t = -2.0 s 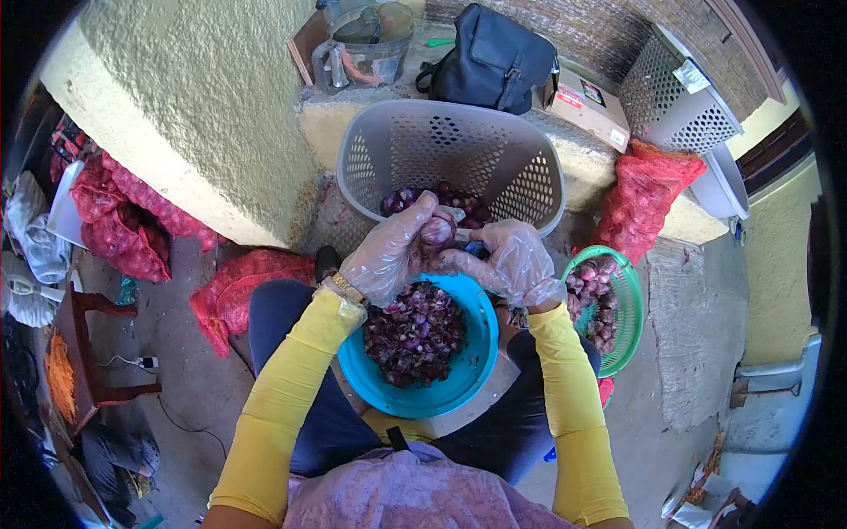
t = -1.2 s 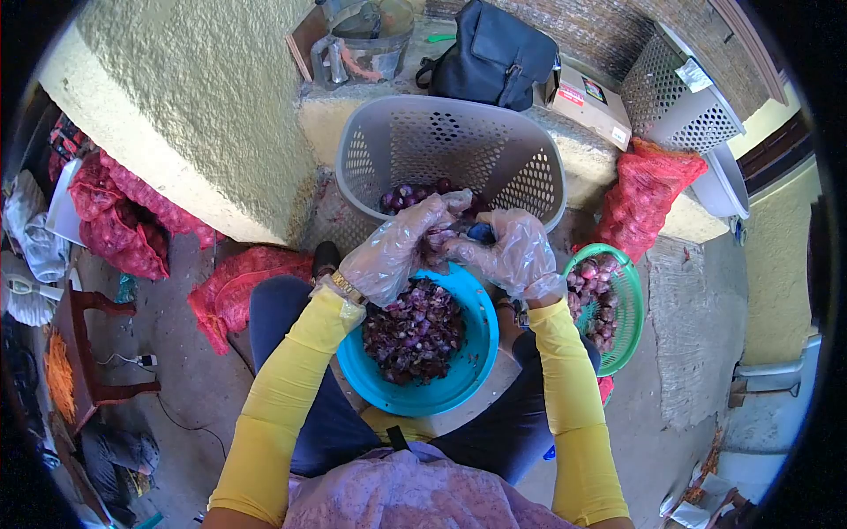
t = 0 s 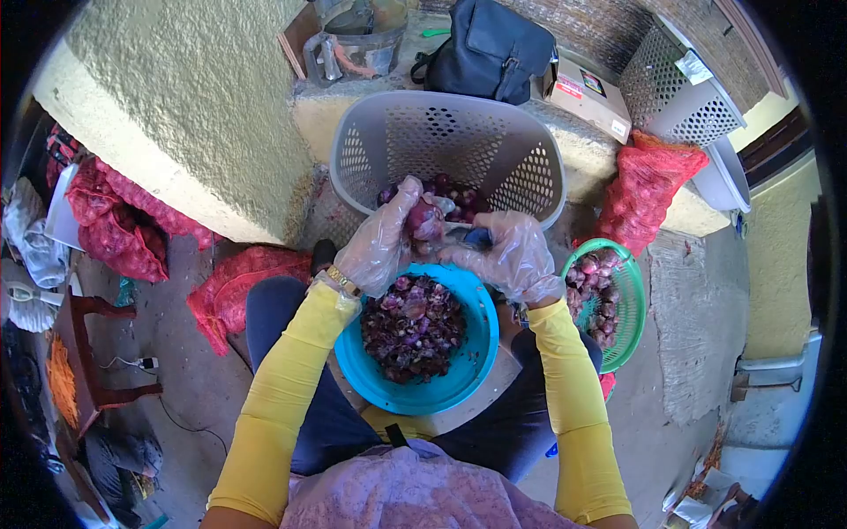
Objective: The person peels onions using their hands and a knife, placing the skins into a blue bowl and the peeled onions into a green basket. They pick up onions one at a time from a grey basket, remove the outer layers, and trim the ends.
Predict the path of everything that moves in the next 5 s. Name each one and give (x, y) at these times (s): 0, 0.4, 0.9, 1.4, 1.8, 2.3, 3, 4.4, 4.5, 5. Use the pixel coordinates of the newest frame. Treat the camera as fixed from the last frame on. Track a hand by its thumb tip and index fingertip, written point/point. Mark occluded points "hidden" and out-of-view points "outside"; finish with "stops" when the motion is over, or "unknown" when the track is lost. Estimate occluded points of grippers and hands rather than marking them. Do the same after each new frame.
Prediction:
purple onion: (423, 221) (429, 226) (427, 231) (422, 229) (424, 226) (427, 232) (433, 220) (411, 210) (409, 210) (435, 209)
blue-handled knife: (472, 237) (468, 233) (466, 242) (457, 266) (467, 253) (463, 243) (487, 219) (481, 247) (480, 244) (490, 205)
left hand: (409, 178)/(445, 200) (423, 185)/(451, 220) (428, 195)/(459, 228) (416, 185)/(449, 217) (418, 185)/(436, 197) (425, 197)/(455, 218) (446, 243)/(451, 196) (398, 182)/(431, 187) (397, 181)/(429, 190) (420, 192)/(442, 184)
right hand: (443, 259)/(471, 234) (445, 254)/(473, 229) (442, 258)/(473, 243) (438, 284)/(466, 264) (439, 277)/(457, 247) (435, 261)/(437, 234) (453, 224)/(452, 214) (453, 281)/(456, 265) (454, 272)/(458, 261) (482, 215)/(474, 204)

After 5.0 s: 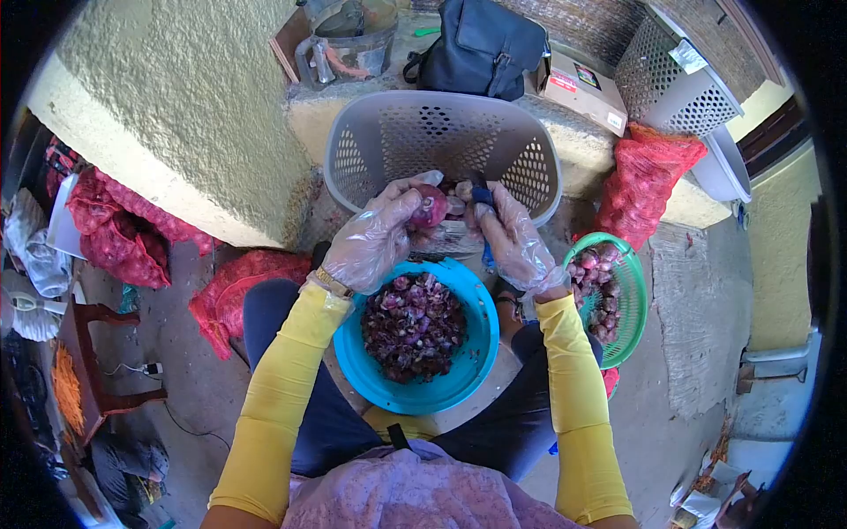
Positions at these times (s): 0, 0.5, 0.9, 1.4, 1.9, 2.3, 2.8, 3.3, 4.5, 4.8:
purple onion: (425, 208) (418, 216) (427, 219) (427, 219) (427, 220) (425, 221) (421, 215) (422, 222) (430, 227) (432, 215)
blue-handled knife: (482, 201) (460, 216) (459, 214) (460, 218) (458, 219) (456, 223) (454, 220) (451, 226) (460, 225) (472, 210)
left hand: (409, 191)/(433, 182) (397, 180)/(441, 192) (409, 183)/(449, 197) (412, 184)/(455, 198) (412, 188)/(453, 201) (412, 191)/(449, 201) (405, 189)/(441, 184) (421, 193)/(445, 190) (427, 195)/(457, 204) (418, 193)/(450, 194)
right hand: (473, 212)/(465, 201) (435, 249)/(462, 214) (434, 247)/(462, 216) (435, 246)/(469, 215) (432, 248)/(465, 217) (430, 248)/(462, 218) (426, 244)/(454, 212) (426, 252)/(447, 216) (432, 250)/(453, 209) (440, 241)/(480, 210)

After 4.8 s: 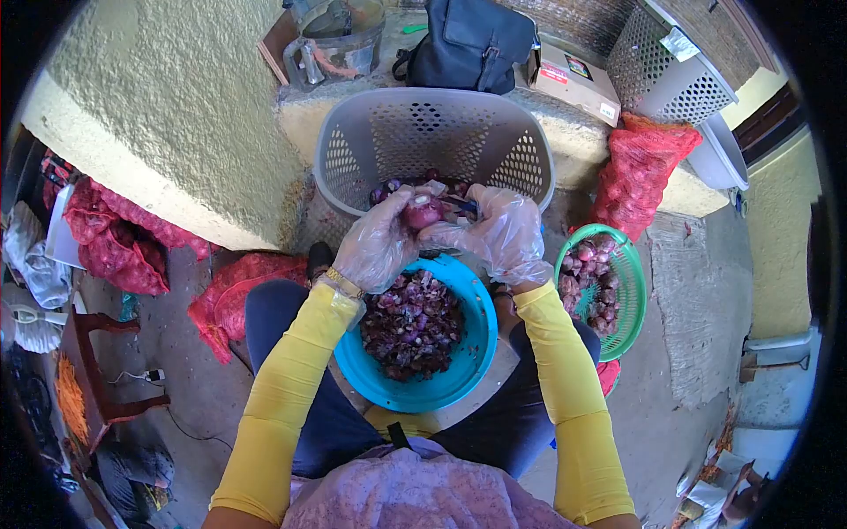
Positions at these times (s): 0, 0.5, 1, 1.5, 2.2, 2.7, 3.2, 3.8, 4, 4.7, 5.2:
purple onion: (422, 212) (419, 213) (417, 208) (417, 208) (414, 215) (415, 215) (411, 211) (415, 194) (421, 197) (424, 203) (423, 208)
blue-handled knife: (462, 205) (455, 211) (451, 212) (450, 214) (444, 219) (447, 220) (444, 218) (446, 195) (454, 197) (459, 207) (459, 215)
left hand: (407, 190)/(440, 189) (405, 190)/(433, 181) (403, 187)/(426, 178) (404, 191)/(424, 178) (399, 189)/(423, 182) (404, 186)/(437, 182) (398, 180)/(421, 184) (407, 156)/(436, 162) (400, 165)/(430, 167) (425, 171)/(447, 171) (428, 178)/(450, 180)
right hand: (431, 237)/(470, 204) (426, 234)/(466, 215) (426, 234)/(468, 217) (421, 236)/(461, 218) (416, 240)/(440, 204) (417, 247)/(445, 211) (413, 245)/(441, 212) (410, 219)/(434, 171) (422, 226)/(440, 181) (435, 220)/(443, 191) (436, 227)/(455, 211)

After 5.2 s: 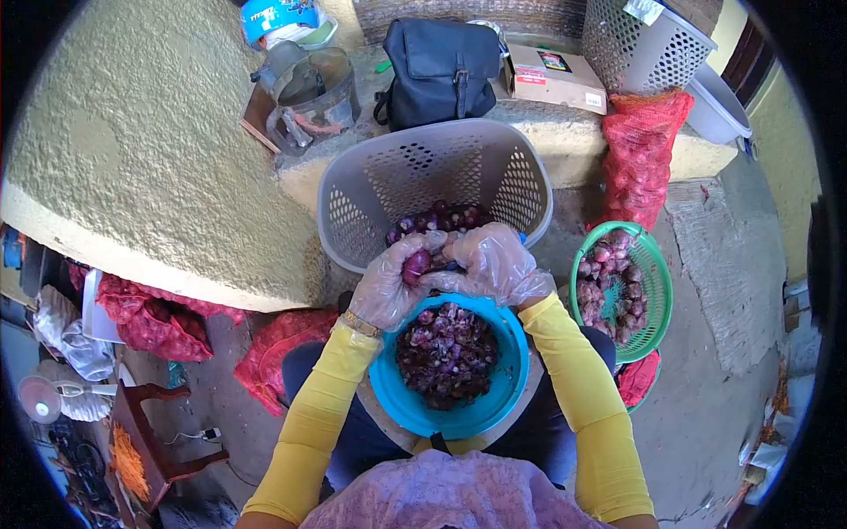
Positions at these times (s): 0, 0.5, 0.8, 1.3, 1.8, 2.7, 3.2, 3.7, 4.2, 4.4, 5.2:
purple onion: (417, 266) (411, 262) (412, 261) (413, 260) (417, 259) (418, 258) (422, 270) (420, 271) (407, 262) (405, 260) (401, 241)
blue-handled knife: (451, 266) (452, 263) (448, 257) (444, 257) (451, 263) (448, 262) (450, 275) (455, 269) (441, 298) (440, 300) (463, 310)
left hand: (415, 237)/(437, 233) (409, 232)/(438, 232) (405, 229)/(432, 230) (406, 230)/(433, 227) (407, 231)/(437, 234) (407, 235)/(431, 228) (413, 241)/(433, 238) (414, 242)/(440, 247) (395, 230)/(423, 236) (394, 226)/(418, 234) (388, 221)/(408, 224)
right hand: (430, 284)/(449, 261) (434, 289)/(444, 263) (428, 279)/(435, 247) (428, 276)/(440, 252) (425, 278)/(444, 261) (425, 280)/(444, 263) (428, 294)/(459, 273) (434, 291)/(451, 269) (424, 322)/(429, 291) (422, 328)/(437, 292) (462, 329)/(472, 305)

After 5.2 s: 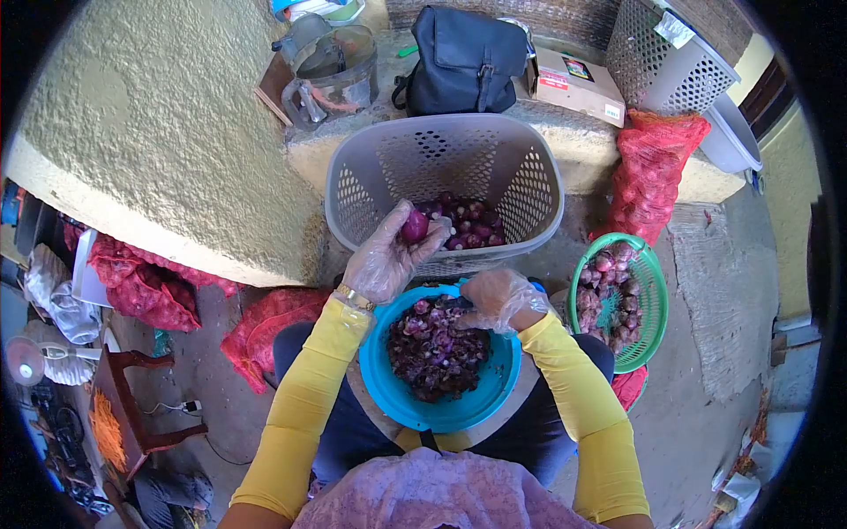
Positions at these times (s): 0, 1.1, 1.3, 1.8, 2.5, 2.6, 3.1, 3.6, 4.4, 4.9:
onion with pale papery skin: hidden hidden hidden hidden (556, 270) (502, 268) (434, 234) (438, 256) (458, 297) (442, 275)
blue-handled knife: (466, 303) (534, 258) (624, 269) (613, 267) (581, 263) (529, 253) (483, 221) (472, 238) (476, 262) (472, 262)
left hand: (403, 204)/(422, 210) (401, 212)/(420, 213) (403, 213)/(419, 212) (401, 212)/(419, 212) (424, 218)/(441, 211) (433, 227)/(451, 212) (440, 267)/(444, 208) (447, 297)/(447, 237) (432, 297)/(432, 284) (412, 274)/(409, 252)
right hand: (463, 323)/(475, 299) (528, 277)/(525, 255) (610, 277)/(620, 270) (610, 329)/(625, 322) (558, 280)/(552, 281) (509, 280)/(500, 274) (450, 234)/(446, 225) (451, 263)/(438, 247) (458, 303)/(445, 273) (449, 313)/(435, 272)

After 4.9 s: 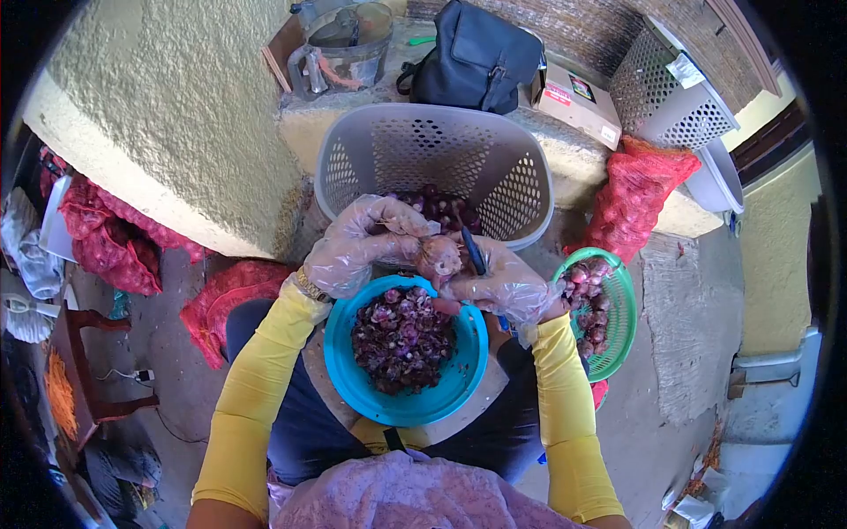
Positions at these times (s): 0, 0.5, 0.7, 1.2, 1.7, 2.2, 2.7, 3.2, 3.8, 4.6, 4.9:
onion with pale papery skin: (439, 258) (410, 235) (421, 224) (439, 231) (452, 230) (441, 236) (443, 245) (456, 234) (442, 242) (445, 242) (449, 241)
blue-handled knife: (471, 249) (458, 257) (477, 231) (471, 230) (476, 223) (472, 228) (467, 234) (488, 224) (470, 235) (480, 234) (483, 232)
left hand: (410, 253)/(410, 229) (379, 216)/(388, 197) (390, 208)/(399, 193) (412, 232)/(419, 199) (435, 249)/(442, 224) (408, 226)/(421, 210) (392, 238)/(408, 224) (400, 300)/(406, 294) (429, 260)/(438, 225) (413, 233)/(418, 226) (433, 257)/(440, 225)
right hand: (444, 297)/(430, 255) (436, 286)/(431, 267) (446, 252)/(446, 232) (439, 246)/(444, 221) (444, 233)/(452, 222) (436, 246)/(443, 227) (433, 256)/(441, 234) (453, 241)/(456, 226) (442, 266)/(442, 226) (440, 265)/(444, 225) (441, 266)/(449, 224)

